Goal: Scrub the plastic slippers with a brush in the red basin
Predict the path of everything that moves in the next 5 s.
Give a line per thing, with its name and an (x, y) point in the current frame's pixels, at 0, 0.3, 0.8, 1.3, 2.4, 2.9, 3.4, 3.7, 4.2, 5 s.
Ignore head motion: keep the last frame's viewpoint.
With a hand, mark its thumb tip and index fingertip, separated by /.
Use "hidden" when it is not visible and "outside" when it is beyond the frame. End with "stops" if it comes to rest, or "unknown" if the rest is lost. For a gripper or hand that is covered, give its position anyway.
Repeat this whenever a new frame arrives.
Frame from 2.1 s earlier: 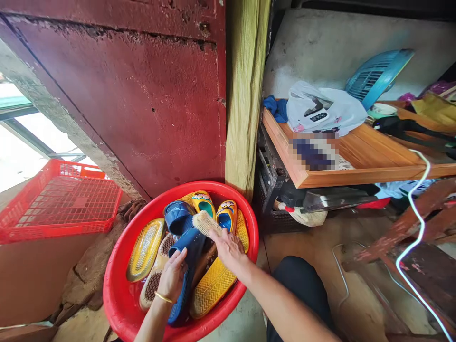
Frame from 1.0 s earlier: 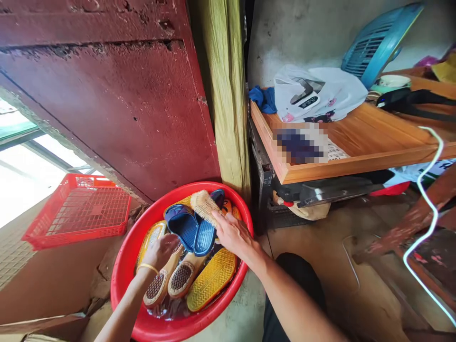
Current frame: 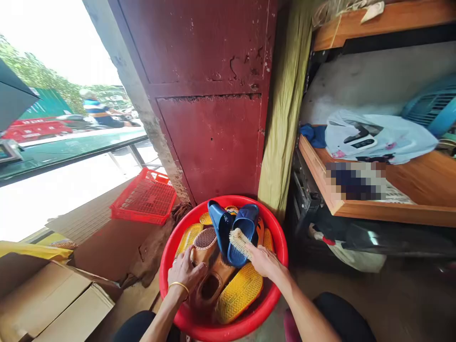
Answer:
scrub brush with blue handle: (242, 243) (246, 245) (242, 231) (238, 240) (247, 250) (245, 250) (237, 243) (240, 238) (237, 256) (220, 262)
tan sandal with brown tread: (201, 251) (191, 244) (222, 255) (223, 260) (225, 263) (226, 265) (224, 263) (220, 263) (212, 268) (218, 266)
left hand: (201, 262)/(194, 247) (189, 256)/(181, 245) (219, 271)/(209, 252) (221, 282)/(210, 255) (216, 284)/(213, 261) (216, 285)/(213, 263) (216, 281)/(212, 261) (209, 279)/(208, 262) (210, 267)/(209, 257) (214, 284)/(214, 276)
right hand: (257, 257)/(246, 246) (260, 258)/(249, 247) (249, 248)/(244, 234) (251, 258)/(240, 246) (260, 261)/(251, 249) (257, 267)/(247, 255) (253, 259)/(241, 247) (253, 253)/(246, 241) (249, 264)/(240, 255) (242, 277)/(226, 263)

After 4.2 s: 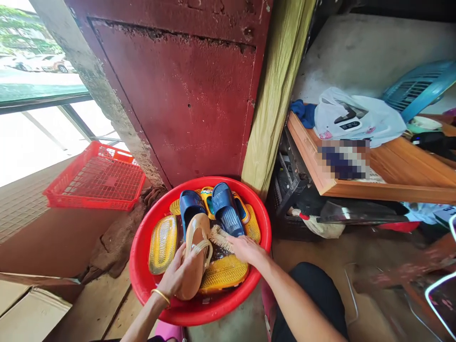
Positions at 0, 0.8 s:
scrub brush with blue handle: (222, 238) (203, 248)
left hand: (192, 254)/(189, 243) (197, 269)/(197, 261)
right hand: (234, 246)/(225, 238) (228, 260)/(210, 247)

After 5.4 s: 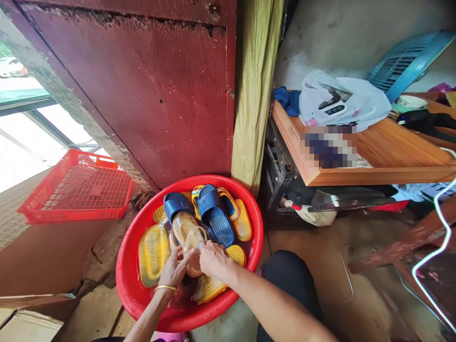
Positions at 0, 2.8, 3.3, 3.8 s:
scrub brush with blue handle: (196, 239) (165, 265) (179, 248) (181, 243)
tan sandal with brown tread: (190, 241) (163, 250) (163, 252) (163, 254)
left hand: (193, 251)/(187, 247) (170, 251)/(177, 243) unknown
right hand: (204, 257)/(197, 251) (208, 268)/(208, 256) (210, 254)/(211, 242) (210, 261)/(201, 244)

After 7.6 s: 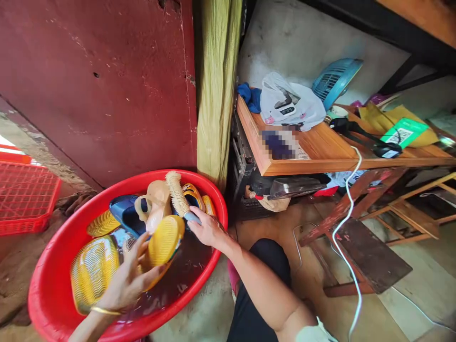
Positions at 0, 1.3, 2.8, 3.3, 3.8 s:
scrub brush with blue handle: (178, 197) (148, 219) (131, 273) (134, 266) (144, 257)
yellow dinosaur slipper: (163, 243) (127, 253) (100, 253) (117, 252) hidden
left hand: (163, 266)/(150, 232) (124, 251)/(132, 243) (88, 250)/(111, 242) (107, 248)/(112, 242) unknown
right hand: (187, 224)/(188, 208) (175, 243)/(168, 227) (162, 287)/(149, 279) (152, 275)/(132, 272) (150, 263)/(141, 251)

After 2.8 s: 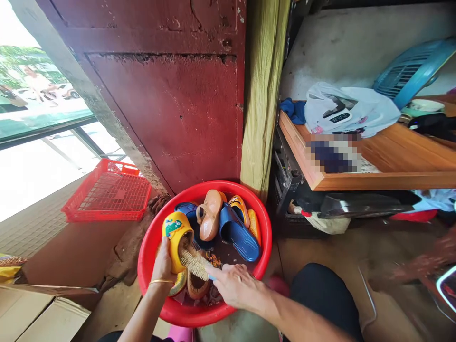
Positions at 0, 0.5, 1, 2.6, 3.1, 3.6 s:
scrub brush with blue handle: (195, 263) (198, 258) (203, 253) (217, 233) (205, 216) (213, 227)
yellow dinosaur slipper: (177, 241) (188, 243) hidden (182, 221) (193, 237) (204, 252)
left hand: (171, 238)/(183, 234) (181, 239)/(183, 235) unknown
right hand: (217, 283)/(207, 273) (210, 269)/(197, 263) (208, 258)/(201, 247) (239, 252)/(230, 238) (227, 245)/(218, 229) (233, 252)/(226, 234)

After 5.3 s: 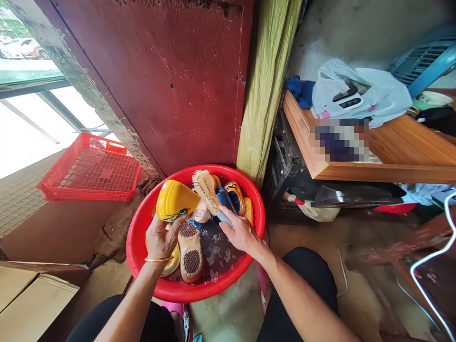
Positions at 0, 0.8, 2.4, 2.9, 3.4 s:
scrub brush with blue handle: (208, 194) (225, 175) (201, 212) (211, 205) (204, 201)
yellow dinosaur slipper: (176, 201) (211, 195) (229, 184) stops
tan sandal with brown tread: (190, 251) (190, 251) (147, 264) (198, 221) (196, 222)
left hand: (184, 218)/(177, 214) (210, 208)/(206, 194) (163, 247)/(173, 235) (194, 221)/(192, 209) (196, 222)/(195, 215)
right hand: (222, 225)/(219, 206) (230, 210)/(231, 192) (220, 232)/(214, 216) stops

